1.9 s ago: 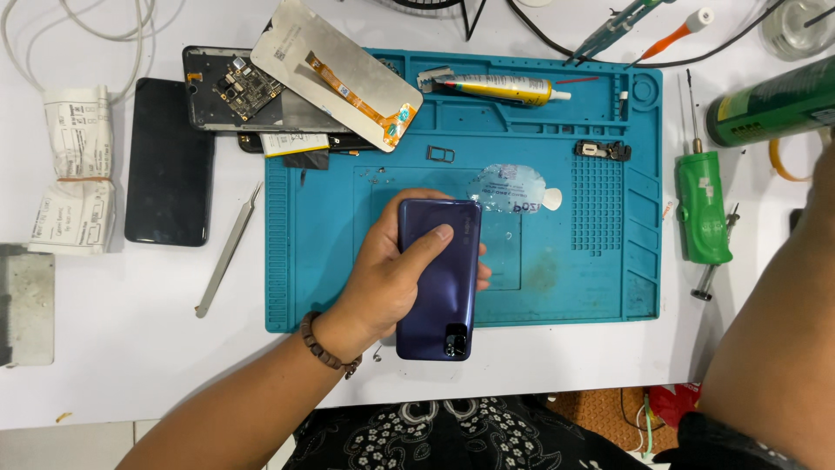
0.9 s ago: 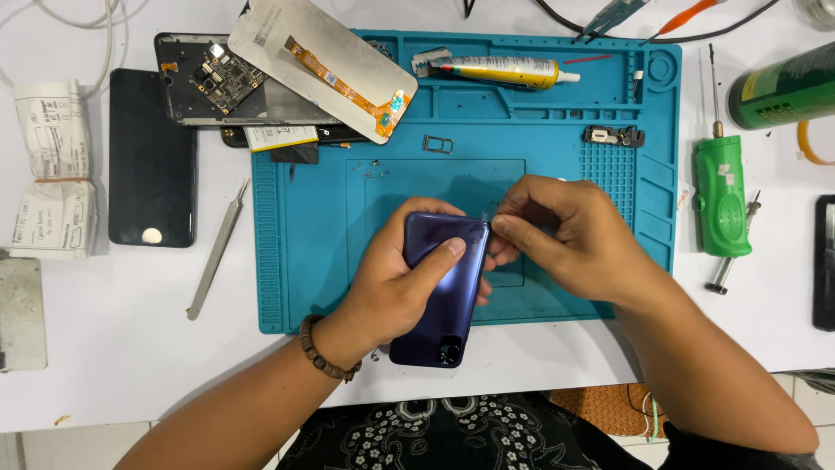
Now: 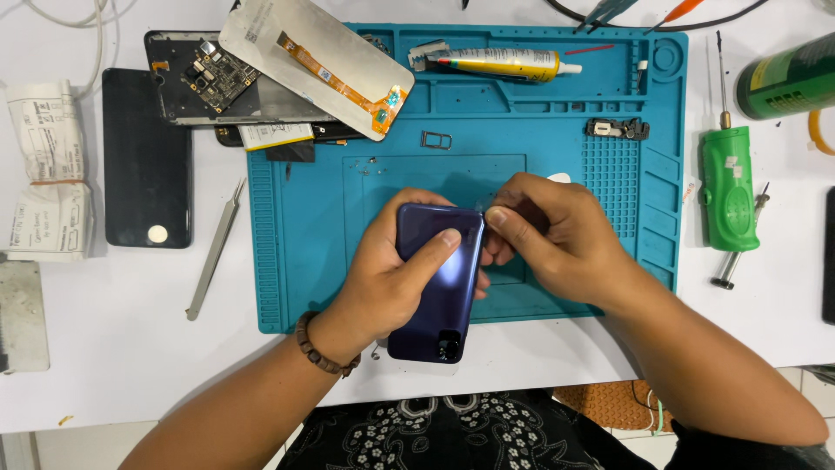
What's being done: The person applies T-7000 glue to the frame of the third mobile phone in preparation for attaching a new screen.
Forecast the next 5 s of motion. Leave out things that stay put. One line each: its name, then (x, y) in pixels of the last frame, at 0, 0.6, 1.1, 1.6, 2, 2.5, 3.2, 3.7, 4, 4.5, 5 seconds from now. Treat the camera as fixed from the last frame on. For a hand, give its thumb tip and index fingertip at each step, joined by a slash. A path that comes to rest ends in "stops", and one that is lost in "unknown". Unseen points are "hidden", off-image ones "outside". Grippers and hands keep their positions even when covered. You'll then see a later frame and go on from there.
blue-purple smartphone: (436, 283) (437, 283) (432, 282) (431, 283) (438, 290) (439, 301) (436, 296) (437, 296) (437, 296) (441, 301) (431, 295)
thin clear plastic pry sheet: (491, 209) (496, 208) (486, 209) (479, 206) (495, 203) (500, 203) (507, 204) (510, 204) (509, 204) (503, 196) (501, 190)
left hand: (457, 243)/(451, 224) (457, 244)/(453, 224) (454, 242)/(447, 221) (451, 242)/(443, 225) (401, 213)/(466, 207) (410, 212)/(477, 226) (406, 212)/(480, 221) (406, 210)/(481, 215) (403, 209)/(480, 217) (406, 213)/(479, 201) (399, 203)/(472, 199)
right hand: (491, 222)/(495, 241) (494, 223)/(501, 250) (494, 223)/(491, 247) (489, 222)/(489, 243) (497, 216)/(492, 237) (496, 223)/(499, 250) (493, 220)/(486, 239) (497, 218)/(488, 237) (495, 219)/(488, 240) (494, 207)/(489, 229) (490, 203)/(495, 235)

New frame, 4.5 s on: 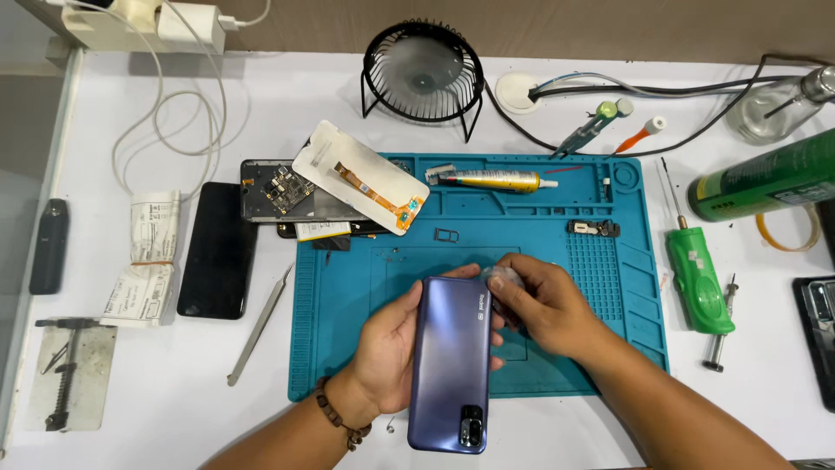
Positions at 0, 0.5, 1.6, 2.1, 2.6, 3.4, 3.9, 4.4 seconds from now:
thin clear plastic pry sheet: (501, 277) (499, 272) hidden hidden hidden (482, 287) (485, 297) (486, 298)
left hand: (422, 288)/(482, 281) (417, 281)/(476, 279) (418, 291)/(484, 299) (420, 294)/(484, 305) (422, 295)/(486, 308) (428, 297)/(484, 307) (433, 293)/(494, 315) (435, 295)/(492, 326)
right hand: (494, 285)/(491, 305) (490, 282)/(496, 310) (493, 290)/(498, 308) (494, 293)/(500, 313) (494, 294)/(503, 315) (492, 284)/(492, 316) (493, 289)/(503, 320) (496, 286)/(504, 322)

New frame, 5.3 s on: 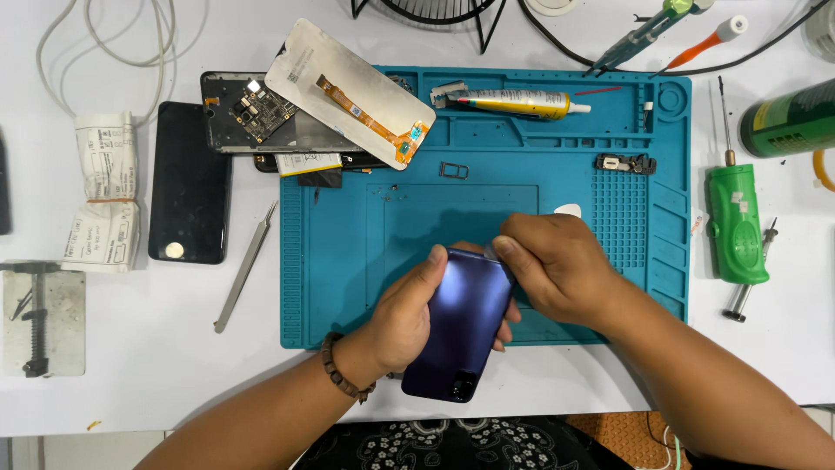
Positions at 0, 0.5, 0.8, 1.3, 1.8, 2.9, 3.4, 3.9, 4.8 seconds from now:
blue-purple smartphone: (458, 325) (461, 329) (459, 326) (464, 329) (466, 336) (462, 332) (464, 335) (464, 340) (464, 343)
thin clear plastic pry sheet: (492, 252) (495, 254) (488, 254) (491, 251) (500, 254) (487, 251) (487, 261) (488, 265) (487, 271)
left hand: (444, 252)/(502, 283) (452, 255)/(505, 285) (450, 262)/(501, 281) (453, 263)/(509, 284) (456, 258)/(517, 285) (456, 266)/(508, 289) (458, 269)/(513, 299) (466, 273)/(519, 300) (466, 277)/(520, 304)
right hand: (505, 238)/(509, 273) (510, 244)/(514, 272) (503, 243)/(504, 269) (508, 249)/(518, 272) (504, 265)/(534, 285) (499, 252)/(507, 273) (496, 268)/(520, 286) (501, 272)/(525, 289) (497, 281)/(513, 295)

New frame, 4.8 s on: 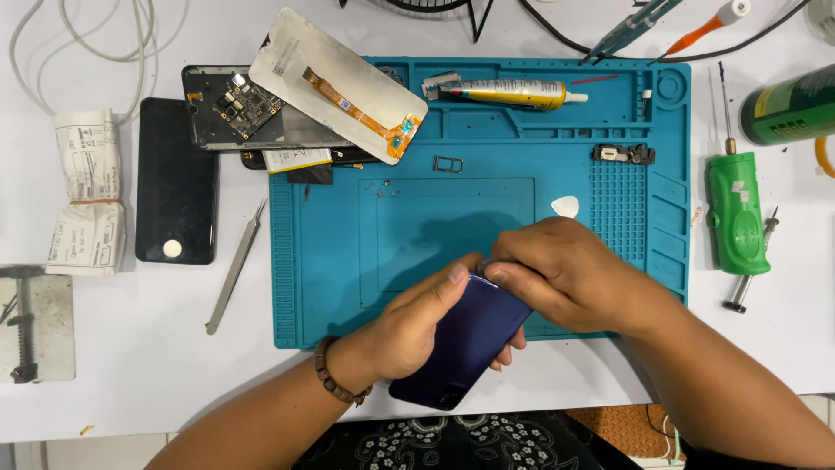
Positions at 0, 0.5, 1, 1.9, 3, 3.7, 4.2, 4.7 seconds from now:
blue-purple smartphone: (461, 341) (451, 329) (447, 316) (445, 310) (451, 325) (455, 330) (460, 338) (459, 339)
thin clear plastic pry sheet: (483, 266) (473, 250) (500, 236) (516, 227) (477, 252) stops
left hand: (462, 274)/(517, 299) (455, 262)/(507, 281) (431, 247)/(483, 278) (404, 233)/(464, 259) (443, 253)/(501, 283) (452, 258)/(510, 294) (460, 273)/(511, 285) (461, 279)/(517, 284)
right hand: (494, 277)/(510, 291) (489, 259)/(496, 271) (511, 249)/(507, 254) (505, 247)/(512, 264) (494, 261)/(502, 273) (493, 258)/(505, 274) (483, 264)/(490, 283) (487, 261)/(495, 286)

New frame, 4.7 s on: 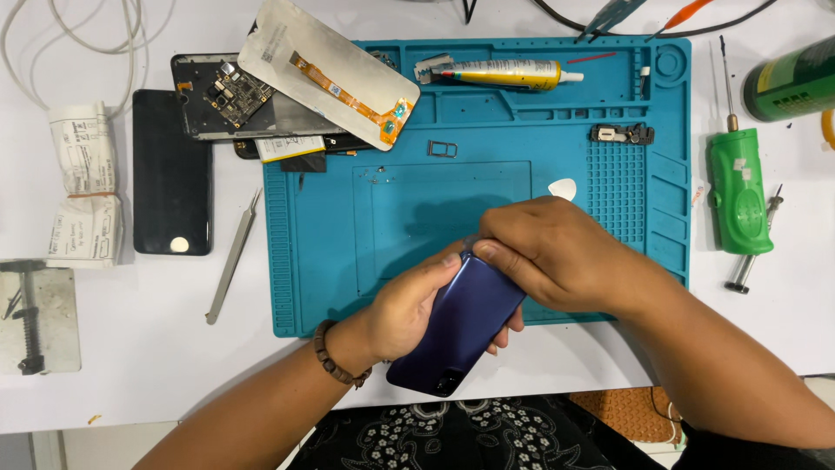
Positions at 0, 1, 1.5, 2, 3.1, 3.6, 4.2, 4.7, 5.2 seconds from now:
blue-purple smartphone: (457, 325) (462, 331) (462, 297) (445, 300) (456, 309) (455, 312) (458, 318) (455, 322) (446, 197)
thin clear plastic pry sheet: (471, 244) (473, 259) (483, 200) (468, 203) (488, 213) (494, 222) (488, 223) (480, 230) (564, 153)
green aerosol spray can: (793, 84) (793, 84) (761, 167) (735, 231) hidden hidden outside stops
left hand: (458, 265)/(514, 270) (463, 280)/(512, 290) (443, 242)/(515, 254) (430, 245)/(502, 255) (443, 255)/(512, 267) (450, 263)/(513, 268) (457, 264)/(520, 268) (465, 267)/(518, 283) (317, 194)/(411, 180)

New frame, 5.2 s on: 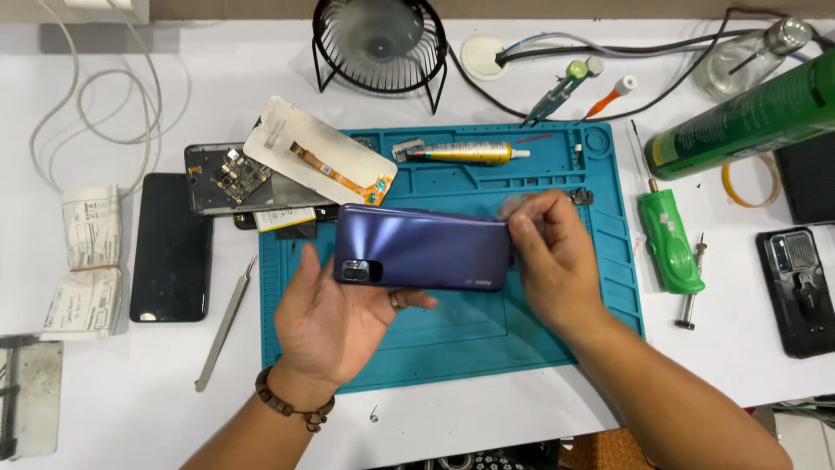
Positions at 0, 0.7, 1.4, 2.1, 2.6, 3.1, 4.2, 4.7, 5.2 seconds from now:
blue-purple smartphone: (421, 249) (383, 263) (383, 261) (372, 273) (374, 272) (372, 269) (375, 264) (380, 268) (382, 269)
thin clear plastic pry sheet: (515, 210) (481, 290) (472, 302) (465, 304) (465, 304) (458, 299) (461, 304) (461, 306) (464, 299)
left hand: (312, 252)/(392, 237) (313, 260)/(362, 187) (292, 249)/(371, 194) (271, 260)/(377, 209) (266, 258)/(359, 194) (271, 259)/(362, 199) (276, 240)/(384, 210) (281, 245)/(386, 213) (281, 243)/(385, 209)
right hand: (520, 225)/(525, 231) (481, 274)/(480, 285) (463, 284)/(457, 289) (473, 264)/(455, 275) (479, 277)/(469, 270) (457, 288)/(456, 298) stops

